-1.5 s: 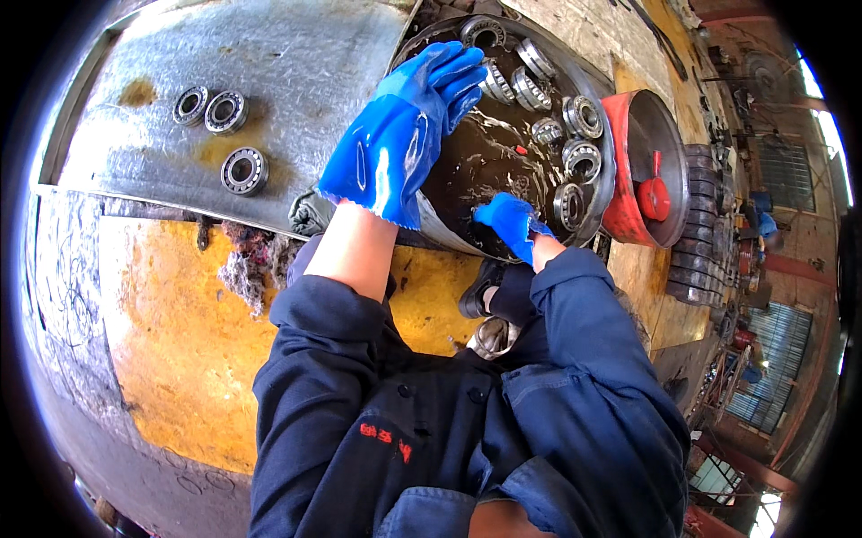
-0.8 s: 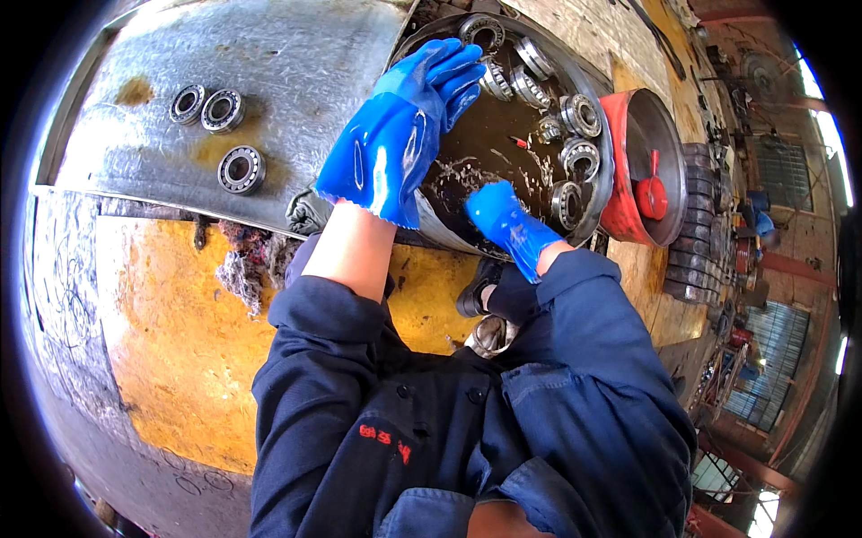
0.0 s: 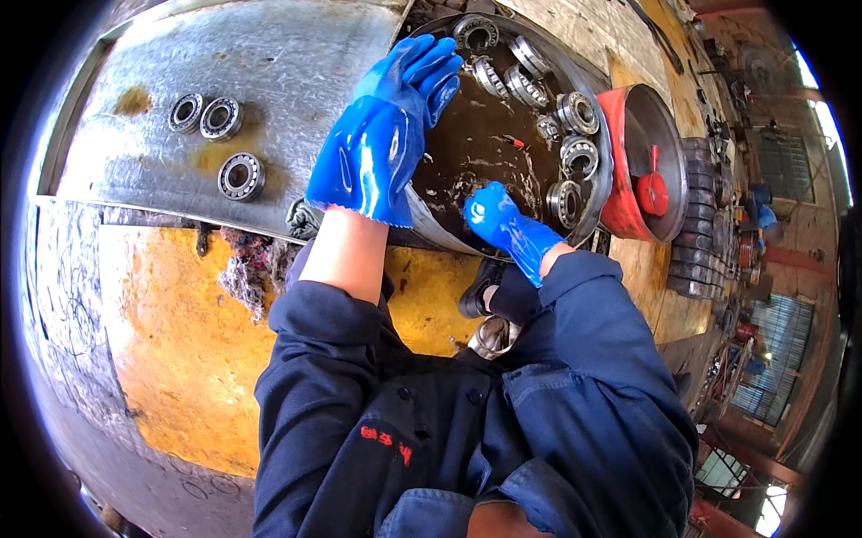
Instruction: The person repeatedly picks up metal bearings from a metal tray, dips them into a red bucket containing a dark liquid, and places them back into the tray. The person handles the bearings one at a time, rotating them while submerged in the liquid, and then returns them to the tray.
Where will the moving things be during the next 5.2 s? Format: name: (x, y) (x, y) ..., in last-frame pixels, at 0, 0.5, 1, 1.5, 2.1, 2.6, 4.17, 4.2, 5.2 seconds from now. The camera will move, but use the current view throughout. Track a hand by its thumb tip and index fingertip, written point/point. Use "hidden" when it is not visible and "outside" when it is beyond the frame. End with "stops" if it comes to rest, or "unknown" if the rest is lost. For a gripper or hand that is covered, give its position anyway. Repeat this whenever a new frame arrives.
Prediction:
right hand: (481, 222)/(479, 218) (484, 220)/(483, 215) (479, 214)/(481, 207) (482, 210)/(480, 208) (481, 217)/(484, 213) (481, 216)/(481, 216) (466, 209)/(474, 202) (466, 208)/(474, 202) (476, 220)/(474, 214)

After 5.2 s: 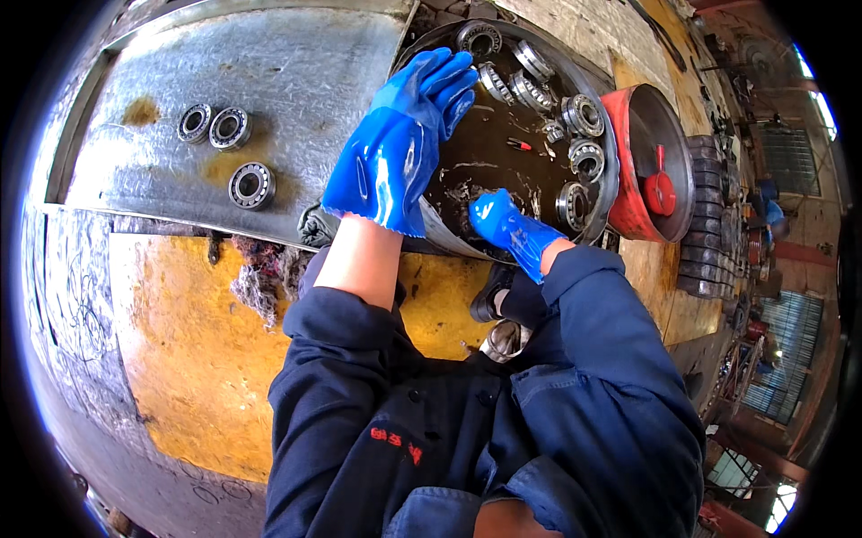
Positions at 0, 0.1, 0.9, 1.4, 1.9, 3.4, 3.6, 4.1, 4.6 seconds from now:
steel spherical roller bearing: (475, 206) (477, 205) (486, 199) hidden hidden (485, 204) (486, 204) (489, 204) (534, 169)
left hand: (421, 54)/(447, 51) (413, 54)/(438, 50) (422, 54)/(447, 49) (409, 56)/(435, 52) (414, 55)/(440, 51) (423, 57)/(449, 53) (417, 54)/(439, 52) (434, 59)/(456, 54) (474, 118)/(478, 118)
right hand: (485, 225)/(483, 219) (486, 222)/(488, 216) (489, 225)/(484, 220) (485, 220)/(483, 212) (481, 218)/(483, 211) (487, 223)/(488, 216) (485, 218)/(485, 212) (494, 202)/(497, 193) (557, 179)/(549, 179)

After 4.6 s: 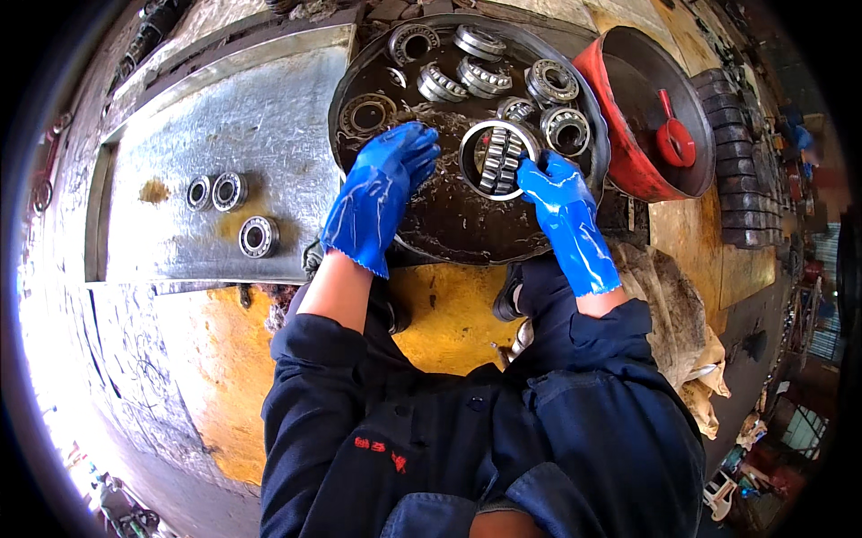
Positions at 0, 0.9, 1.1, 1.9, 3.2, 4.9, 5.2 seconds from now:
steel spherical roller bearing: (500, 159) (493, 162) (494, 161) (497, 167) (480, 176) (245, 259) (232, 249)
left hand: (410, 129)/(423, 125) (479, 158)/(482, 147) (481, 157)/(484, 146) (478, 167)/(482, 180) (428, 123)/(485, 140) (241, 252)/(237, 255) (213, 171)/(221, 161)
right hand: (524, 163)/(522, 165) (524, 163)/(519, 159) (523, 160)/(520, 155) (518, 163)/(524, 163) (521, 153)/(504, 161) (467, 223)/(472, 218) (457, 217)/(470, 200)

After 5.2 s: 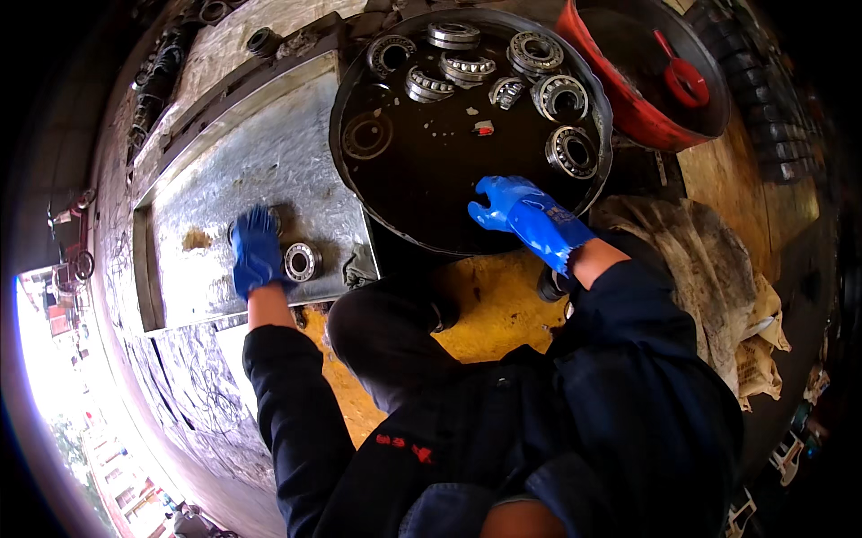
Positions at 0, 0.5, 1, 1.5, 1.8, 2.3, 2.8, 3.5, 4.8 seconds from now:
steel spherical roller bearing: (281, 273) (256, 260) stops
left hand: (246, 210)/(252, 200) (323, 140)/(344, 126) (308, 129)/(336, 113) (310, 131)/(340, 115) (316, 126)/(345, 110) stops
right hand: (476, 208)/(488, 188) (509, 196)/(518, 167) (505, 193)/(507, 192) (508, 185)/(508, 185) (507, 176)/(507, 174) (509, 191)/(511, 179) (510, 207)/(520, 192) (488, 209)/(487, 193) (498, 205)/(498, 201)

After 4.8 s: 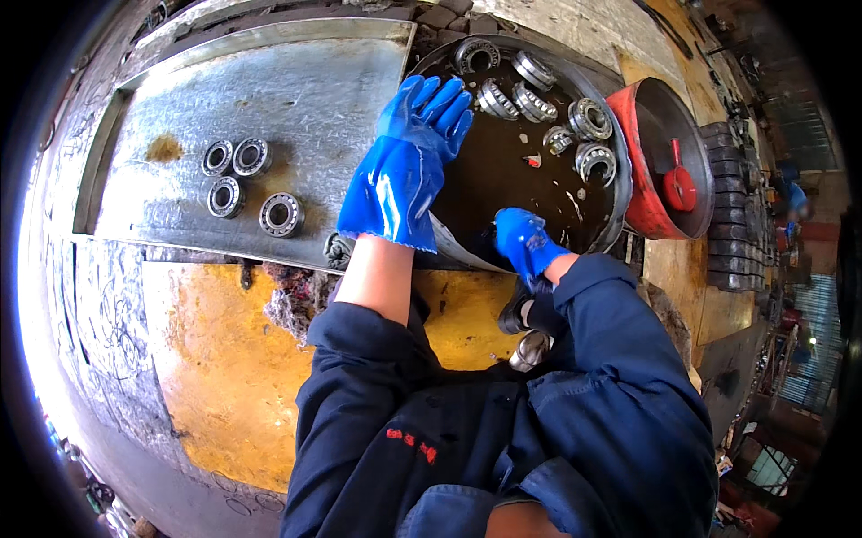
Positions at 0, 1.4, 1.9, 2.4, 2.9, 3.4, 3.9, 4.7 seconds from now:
steel spherical roller bearing: (595, 164) (595, 164) (595, 164) (595, 164) (595, 164) (605, 165) (600, 161) (590, 195)
left hand: (417, 81)/(440, 79) (419, 79)/(445, 71) (419, 78)/(445, 72) (417, 79)/(443, 71) (425, 80)/(451, 74) (438, 85)/(460, 81) unknown
right hand: (502, 232)/(502, 228) (504, 236)/(510, 230) (508, 234)/(509, 230) (498, 239)/(503, 234) (491, 226)/(491, 227) (581, 173)/(588, 181) (576, 158)/(583, 164) (572, 195)/(573, 197)

